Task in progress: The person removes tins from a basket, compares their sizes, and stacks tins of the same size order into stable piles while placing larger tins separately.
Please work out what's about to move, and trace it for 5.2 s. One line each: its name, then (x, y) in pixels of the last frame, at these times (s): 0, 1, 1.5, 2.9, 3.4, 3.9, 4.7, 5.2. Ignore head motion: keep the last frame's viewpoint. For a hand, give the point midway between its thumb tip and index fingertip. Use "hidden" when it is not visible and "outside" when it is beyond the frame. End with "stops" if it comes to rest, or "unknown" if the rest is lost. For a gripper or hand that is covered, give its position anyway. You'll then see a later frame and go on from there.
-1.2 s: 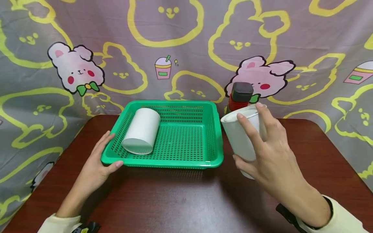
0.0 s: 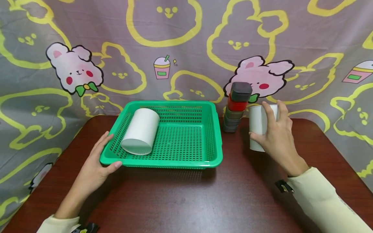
right hand: (258, 117) (259, 114) (264, 118) (269, 121) (266, 118) (245, 116) (192, 116) (175, 110)

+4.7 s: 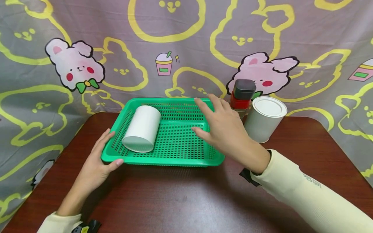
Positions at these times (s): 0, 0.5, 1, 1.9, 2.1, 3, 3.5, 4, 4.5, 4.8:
large white cylindrical tin: (142, 129) (142, 129) (142, 129) (141, 129) (141, 129) (149, 128) (151, 128) (152, 128) (154, 128) (152, 122)
right hand: (194, 114) (177, 107) (158, 105) (139, 108) (137, 110) (134, 118) (135, 120) (136, 120) (139, 118) (138, 112)

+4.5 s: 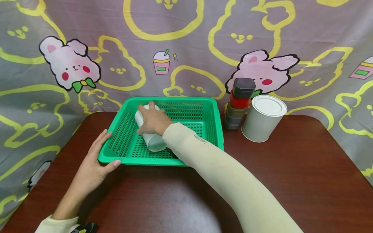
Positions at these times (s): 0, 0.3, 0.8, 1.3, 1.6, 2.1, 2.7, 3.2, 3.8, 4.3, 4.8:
large white cylindrical tin: (152, 127) (150, 122) (150, 112) (158, 108) (166, 107) (198, 106) (237, 118) (261, 138) (277, 148) (278, 152) (286, 155)
right hand: (137, 118) (136, 112) (137, 102) (146, 99) (155, 97) (188, 95) (230, 113) (257, 133) (274, 138) (278, 141) (287, 147)

